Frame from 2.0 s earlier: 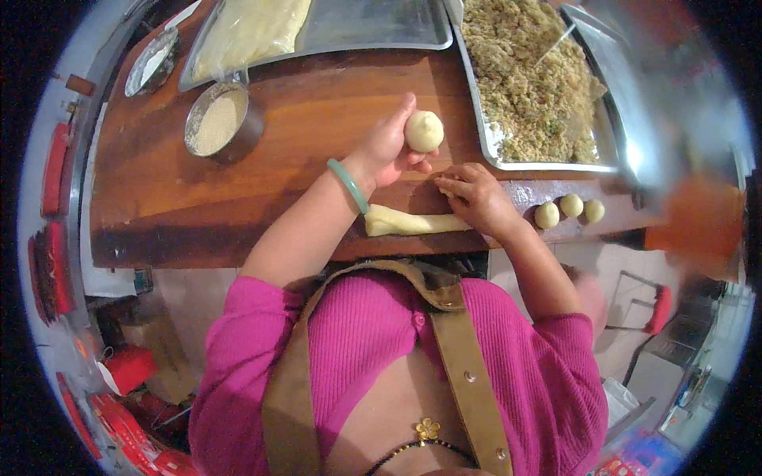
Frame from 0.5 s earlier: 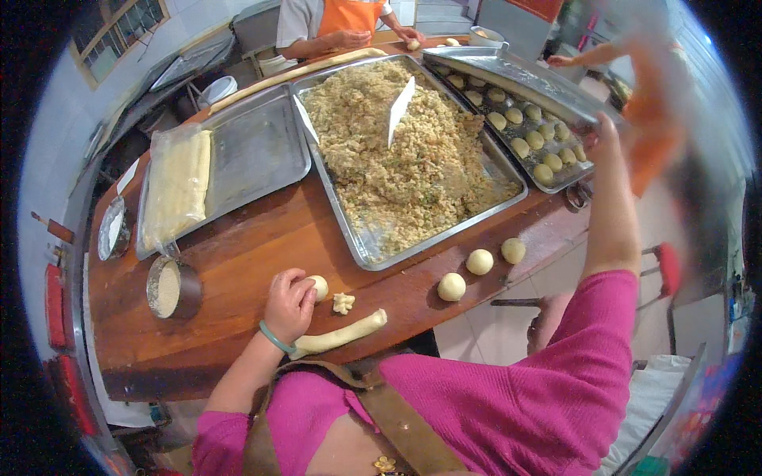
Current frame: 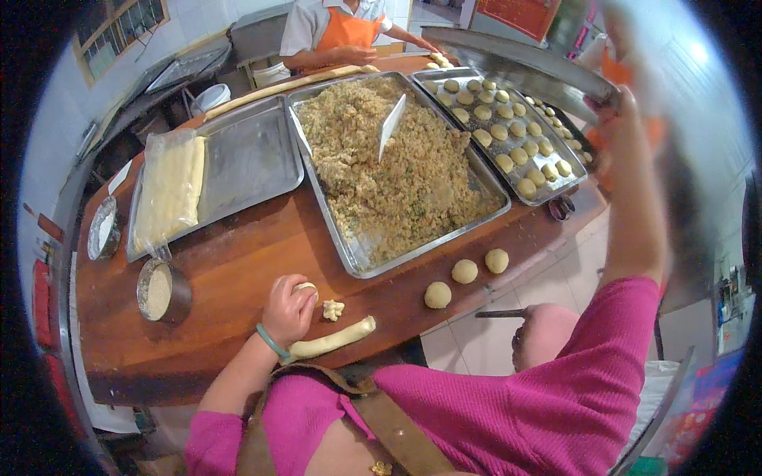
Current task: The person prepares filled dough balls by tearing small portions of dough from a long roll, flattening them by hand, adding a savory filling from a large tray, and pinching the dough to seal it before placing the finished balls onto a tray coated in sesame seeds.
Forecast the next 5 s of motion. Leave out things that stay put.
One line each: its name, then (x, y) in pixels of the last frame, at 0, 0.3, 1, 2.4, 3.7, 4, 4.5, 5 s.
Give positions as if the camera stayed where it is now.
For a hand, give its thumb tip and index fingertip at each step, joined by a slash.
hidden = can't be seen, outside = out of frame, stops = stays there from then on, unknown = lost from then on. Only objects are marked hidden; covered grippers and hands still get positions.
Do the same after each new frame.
metal baking tray with sesame seeds: (524, 62) (516, 80) (170, 302) (156, 368) (162, 385) (167, 384) (168, 382) (163, 378)
round metal bowl of sesame seeds: (163, 292) (163, 292) hidden (239, 251) (247, 252) stops
left hand: (313, 298)/(312, 291) (307, 290)/(305, 275) (161, 365)/(160, 354) (176, 424)/(185, 422) (191, 430)/(195, 422) (193, 432)/(194, 427) (194, 433)/(195, 429) (194, 431)/(190, 423)
right hand: (611, 86)/(601, 81) (641, 155)/(639, 144) (271, 298)/(269, 276) (256, 228)/(255, 213) (122, 307)/(122, 301) (124, 296)/(123, 291) (159, 263)/(159, 256) (166, 282)/(167, 275)

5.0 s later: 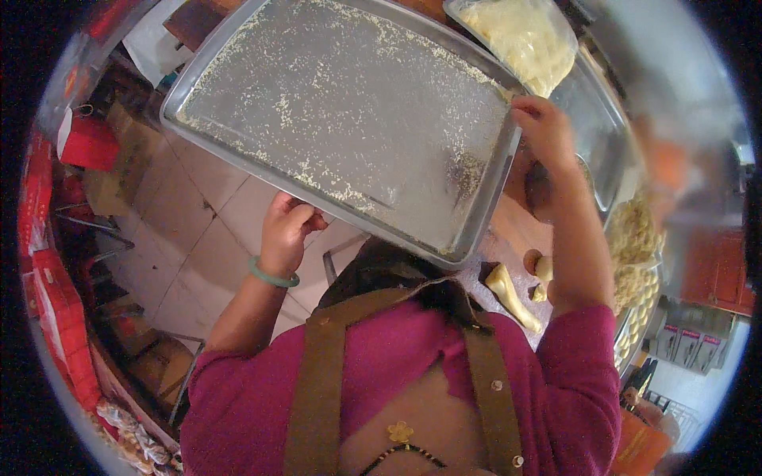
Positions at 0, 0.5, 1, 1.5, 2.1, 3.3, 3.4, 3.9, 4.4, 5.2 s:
metal baking tray with sesame seeds: (345, 119) (345, 129) (348, 126) (343, 122) (337, 118) (377, 121) (377, 121) (377, 121) (377, 121) (404, 122)
left hand: (311, 206)/(315, 192) (321, 201)/(326, 190) (318, 213)/(320, 201) (328, 212)/(332, 194) (301, 207)/(299, 203) (410, 49)/(405, 66) (406, 40)/(402, 52) (474, 147)/(470, 96) (409, 166)/(411, 117) (349, 217)/(374, 211)
right hand: (518, 115)/(516, 108) (570, 191)/(568, 183) (496, 30)/(491, 26) outside (381, 36)/(379, 30) (446, 150)/(436, 89) (426, 167)/(427, 110) (445, 187)/(432, 163) (483, 173)/(474, 135) (541, 285)/(548, 262)

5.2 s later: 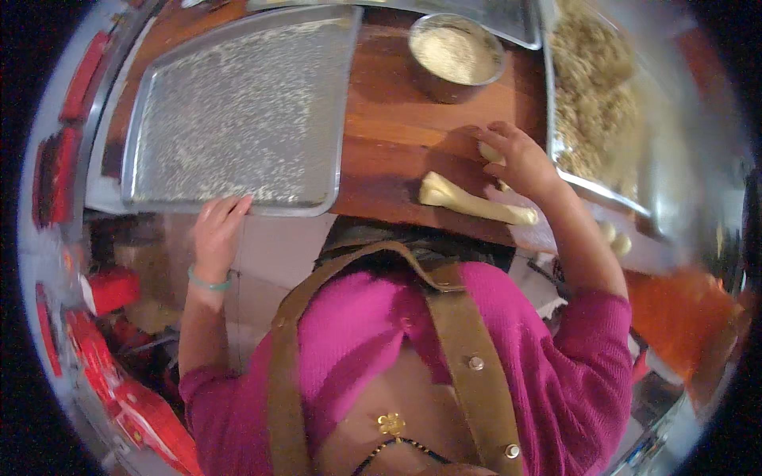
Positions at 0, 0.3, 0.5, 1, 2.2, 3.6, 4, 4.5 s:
metal baking tray with sesame seeds: (240, 117) (239, 133) (241, 123) (239, 107) stops
filled dough ball: (491, 149) (405, 133) (302, 163) (306, 164) (287, 163) stops
filled dough ball: hidden hidden hidden (586, 227) (560, 147) (302, 109) stops
filled dough ball: (606, 232) (606, 232) (606, 232) (606, 232) hidden (316, 66) (322, 64) (311, 68)
filled dough ball: (620, 244) (620, 244) (620, 244) (620, 244) hidden hidden (600, 183) (341, 34)
left hand: (236, 216)/(246, 200) (238, 220)/(248, 203) (240, 215)/(246, 197) (295, 194)/(297, 154) (484, 163)/(485, 153) (322, 71)/(326, 49) (328, 72)/(324, 52) (263, 122)/(259, 104)
right hand: (494, 166)/(483, 135) (412, 149)/(396, 122) (320, 173)/(295, 150) (526, 181)/(533, 167) (558, 164)/(571, 127) (613, 238)/(627, 230) (599, 195)/(604, 175) (356, 28)/(348, 23)

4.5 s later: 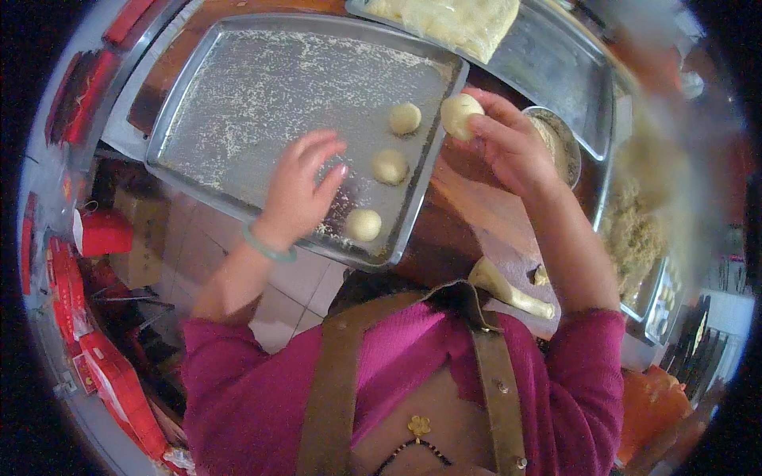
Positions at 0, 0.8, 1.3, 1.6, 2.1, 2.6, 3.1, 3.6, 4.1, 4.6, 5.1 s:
metal baking tray with sesame seeds: (304, 133) (307, 143) (350, 133) stops
round metal bowl of sesame seeds: (552, 145) (538, 151) stops
filled dough ball: (461, 115) (424, 84) stops
long dough roll: (510, 293) (510, 293) (511, 289) (548, 293) (545, 295) (529, 308) stops
small dough scrap: (541, 275) (541, 275) (541, 275) (541, 275) (541, 275) (541, 275) (541, 275) (522, 258) hidden hidden hidden
dough portion for a wrapper: hidden hidden hidden hidden (586, 285) (584, 283) (552, 250) (514, 246) (526, 255) (514, 257) (516, 254)
left hand: (342, 174)/(341, 151) (341, 268)/(345, 259) (452, 256)/(455, 245) (539, 309)/(547, 288) (562, 298)/(562, 301) (570, 295)/(581, 272) (557, 263)/(563, 248) (505, 248)/(509, 232) (536, 241)/(553, 215) (551, 256)/(564, 216) (545, 274)/(564, 231)
right hand: (478, 116)/(463, 97) (572, 193)/(576, 185) (541, 309)/(553, 295) (572, 305)/(576, 287) (565, 288)/(564, 278) (579, 292)/(591, 279) (549, 280)/(559, 260) (531, 261)/(533, 256) (567, 260)/(567, 250) (616, 231)/(628, 218) (579, 242)/(586, 228)

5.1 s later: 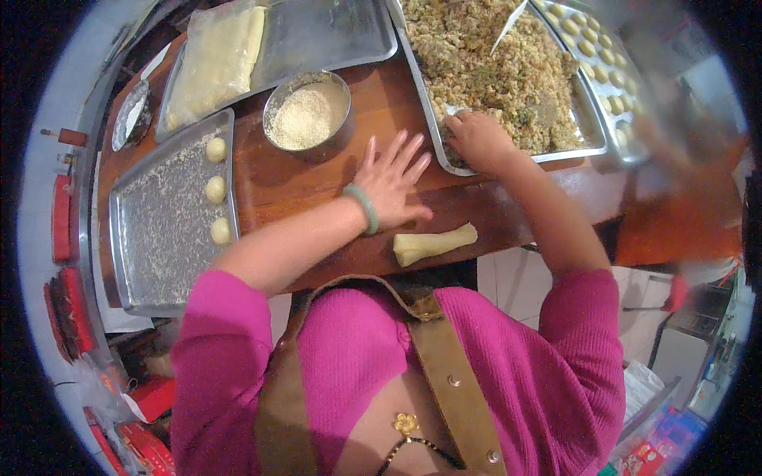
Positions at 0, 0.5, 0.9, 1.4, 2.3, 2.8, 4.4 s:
dough portion for a wrapper: (379, 204) (379, 200) (373, 160) (403, 175) (422, 139) (482, 99) (457, 109)
lump of savory filling: hidden hidden hidden (511, 103) (492, 105) (492, 101) (457, 107)
left hand: (428, 198)/(417, 145) (375, 191)/(371, 178) (376, 146)/(391, 141) (404, 162)/(415, 152) (419, 116)/(438, 117) (478, 66)/(485, 63) (449, 74)/(472, 87)
right hand: (453, 139)/(452, 120) (467, 108)/(475, 110) (495, 87)/(488, 95) (523, 86)/(506, 81) (494, 85)/(490, 89) (487, 112)/(490, 92) (493, 106)/(504, 75)

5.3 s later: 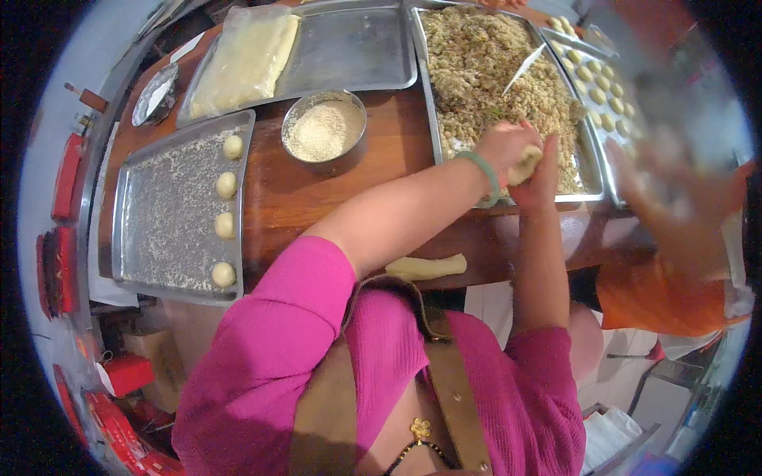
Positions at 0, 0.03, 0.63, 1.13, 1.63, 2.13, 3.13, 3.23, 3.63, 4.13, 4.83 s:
dough portion for a wrapper: (523, 163) (518, 157) (485, 167) (484, 182) (482, 200) (464, 204) (446, 229) (445, 223) (443, 227) (445, 216) (393, 177)
left hand: (516, 113)/(517, 120) (522, 120)/(521, 129) (470, 132)/(498, 158) (461, 161)/(491, 177) (469, 192)/(484, 184) (468, 226)/(466, 179) (452, 270)/(455, 220) (460, 265)/(456, 206) (452, 263)/(457, 205) (468, 252)/(460, 190) (372, 168)/(399, 152)
right hand: (542, 136)/(524, 121) (534, 138)/(520, 123) (480, 166)/(495, 136) (473, 182)/(480, 146) (491, 199)/(470, 167) (493, 199)/(462, 174) (497, 238)/(425, 191) (495, 235)/(435, 206) (519, 241)/(436, 201) (499, 208)/(444, 193) (427, 190)/(430, 181)

